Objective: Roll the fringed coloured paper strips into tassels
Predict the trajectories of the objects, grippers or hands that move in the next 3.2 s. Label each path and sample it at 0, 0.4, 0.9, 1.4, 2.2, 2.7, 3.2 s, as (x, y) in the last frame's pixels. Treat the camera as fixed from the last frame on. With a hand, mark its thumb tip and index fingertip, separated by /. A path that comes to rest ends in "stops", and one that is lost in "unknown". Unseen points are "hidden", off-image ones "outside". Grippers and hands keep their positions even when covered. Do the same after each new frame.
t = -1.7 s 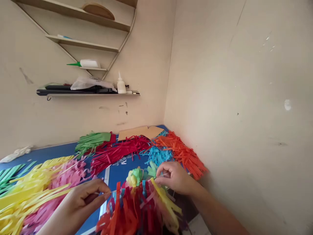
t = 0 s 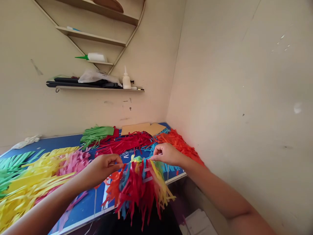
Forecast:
multicoloured paper tassel garland: (139, 186) (123, 159) (130, 177) (146, 174) (137, 206) (46, 177) (102, 216)
left hand: (125, 164)/(119, 170) (135, 159)/(136, 158) (144, 180)/(144, 170) (136, 191)/(141, 180) (141, 179)/(140, 184) unknown
right hand: (148, 160)/(155, 160) (142, 154)/(143, 162) (142, 174)/(144, 181) (149, 168)/(150, 171) (145, 171)/(146, 180) (195, 175)/(198, 181) (140, 216)/(135, 177)

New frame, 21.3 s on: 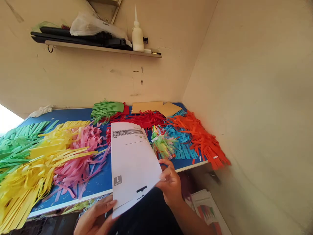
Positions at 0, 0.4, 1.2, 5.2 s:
white printed packaging envelope: (133, 166) (130, 157) (129, 151) (149, 181)
tan cardboard sheet: (169, 110) (169, 110) (169, 110) (150, 157)
left hand: (115, 209)/(113, 203) (130, 203)/(130, 202) (136, 197)/(133, 194) (137, 182)/(138, 188)
right hand: (154, 183)/(161, 181) (150, 177)/(159, 173) (150, 175)/(162, 170) (160, 207)/(159, 197)

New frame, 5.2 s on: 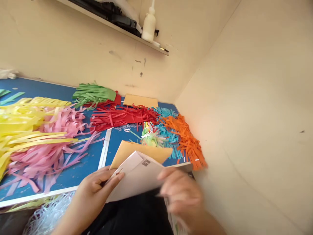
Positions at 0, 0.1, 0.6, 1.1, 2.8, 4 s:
multicoloured paper tassel garland: (151, 136) (151, 136) (151, 136) (151, 136) (151, 136) (136, 169)
white printed packaging envelope: (139, 176) (145, 175) (146, 176) (147, 175) (122, 145) (113, 144)
tan cardboard sheet: (139, 153) (139, 152) (141, 152) (142, 152) (115, 105) (115, 105)
right hand: (155, 202)/(153, 193) (135, 190)/(137, 185) (132, 181)/(133, 177) (133, 179)/(134, 175) (130, 172)/(122, 164) (135, 186)/(130, 181)

